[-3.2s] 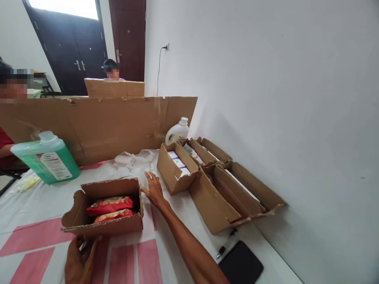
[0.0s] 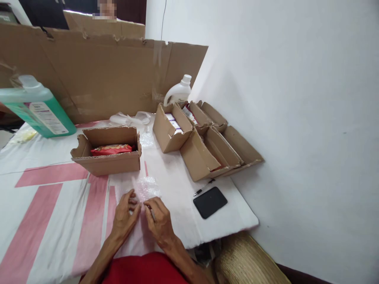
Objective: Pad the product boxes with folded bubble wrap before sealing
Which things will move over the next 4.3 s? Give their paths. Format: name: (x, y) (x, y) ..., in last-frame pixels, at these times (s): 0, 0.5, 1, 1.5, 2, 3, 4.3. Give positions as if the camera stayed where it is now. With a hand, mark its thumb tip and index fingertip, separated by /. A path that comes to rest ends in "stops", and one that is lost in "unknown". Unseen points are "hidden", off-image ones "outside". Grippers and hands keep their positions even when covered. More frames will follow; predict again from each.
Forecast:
cardboard box of red and yellow snack bags: (110, 153) (110, 153) (110, 153) (110, 153) (110, 153) (110, 153) (120, 160)
bubble wrap sheet: (142, 193) (138, 194) (136, 209) (142, 206) (142, 206) (116, 151) (122, 156)
left hand: (140, 202)/(136, 194) (123, 195)/(117, 198) (127, 225)/(126, 222) (136, 212)/(143, 204) (140, 213)/(141, 197) (107, 148)/(108, 144) unknown
right hand: (148, 207)/(142, 207) (115, 215)/(121, 199) (139, 220)/(135, 217) (140, 221)/(142, 206) (148, 207)/(149, 207) (122, 152)/(124, 146) (156, 151)/(148, 146)

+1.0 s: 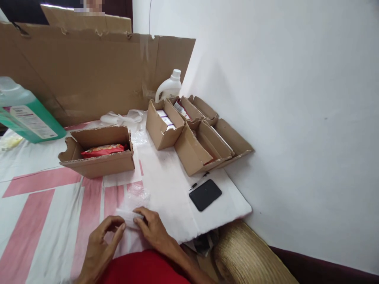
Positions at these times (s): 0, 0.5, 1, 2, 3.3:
cardboard box of red and yellow snack bags: (99, 154) (99, 154) (99, 154) (99, 154) (113, 161)
bubble wrap sheet: (133, 208) (139, 205) (139, 205) (108, 152) (114, 157)
left hand: (124, 225)/(123, 222) (132, 212)/(139, 203) (137, 212)/(137, 196) (99, 150)/(99, 145) unknown
right hand: (136, 219)/(132, 216) (137, 220)/(139, 205) (144, 206)/(146, 205) (115, 153)/(117, 146) (149, 149)/(141, 145)

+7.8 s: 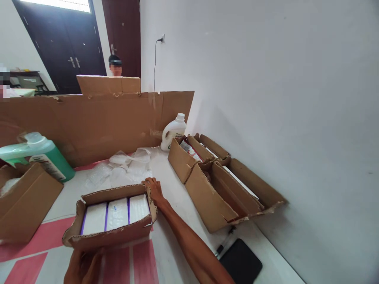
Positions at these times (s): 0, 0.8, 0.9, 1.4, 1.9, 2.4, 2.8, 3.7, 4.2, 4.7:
cardboard box of white and purple packs: (113, 221) (122, 214) stops
bubble wrap sheet: hidden (189, 186) (205, 201) outside (130, 281) (133, 282) outside outside outside outside
left hand: (100, 246)/(92, 232) (114, 238)/(105, 230) (111, 246)/(97, 234) outside/(155, 265) outside outside outside outside (134, 282)/(133, 261) outside
right hand: (143, 188)/(139, 185) (205, 168)/(201, 178) (227, 176)/(218, 185) (201, 243)/(185, 243) (171, 264)/(168, 264) (165, 274)/(157, 262) outside outside (153, 280)/(151, 264) outside

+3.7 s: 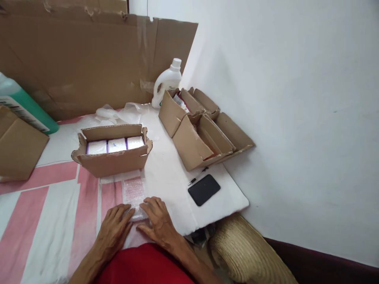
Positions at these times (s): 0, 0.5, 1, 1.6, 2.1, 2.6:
bubble wrap sheet: (134, 200) (134, 202) (133, 208) (99, 134) (117, 145) (114, 154)
left hand: (129, 221)/(135, 211) (128, 199)/(127, 189) (132, 208)/(131, 205) (93, 119)/(94, 115) (108, 135)/(103, 141) (112, 139)/(104, 139)
right hand: (139, 221)/(139, 204) (143, 197)/(141, 190) (140, 210)/(140, 205) (112, 122)/(119, 132) (131, 144)/(132, 149) (125, 153)/(124, 149)

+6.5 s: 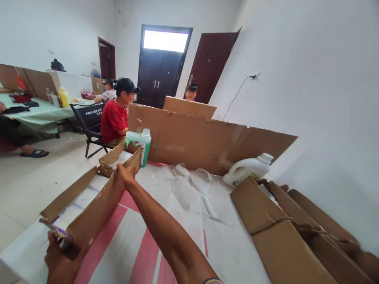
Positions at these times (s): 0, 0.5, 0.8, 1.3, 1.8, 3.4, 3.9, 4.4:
long cardboard box of red packets: (308, 256) (308, 256) (308, 256) (308, 256) outside hidden hidden (202, 215)
bubble wrap sheet: hidden hidden (214, 204) (214, 204) (214, 204) (214, 204) (213, 203) (261, 254)

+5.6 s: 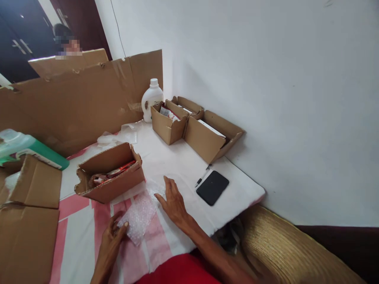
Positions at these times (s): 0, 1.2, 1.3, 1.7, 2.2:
bubble wrap sheet: (141, 213) (152, 204) (152, 207) (154, 207) (145, 217)
left hand: (128, 222)/(122, 211) (143, 215)/(148, 209) (144, 213)/(147, 205) (154, 216)/(154, 206) (139, 216)/(138, 208)
right hand: (157, 193)/(160, 177) (152, 221)/(151, 216) (154, 218)/(152, 214) (157, 209)/(158, 201) (153, 224)/(153, 216)

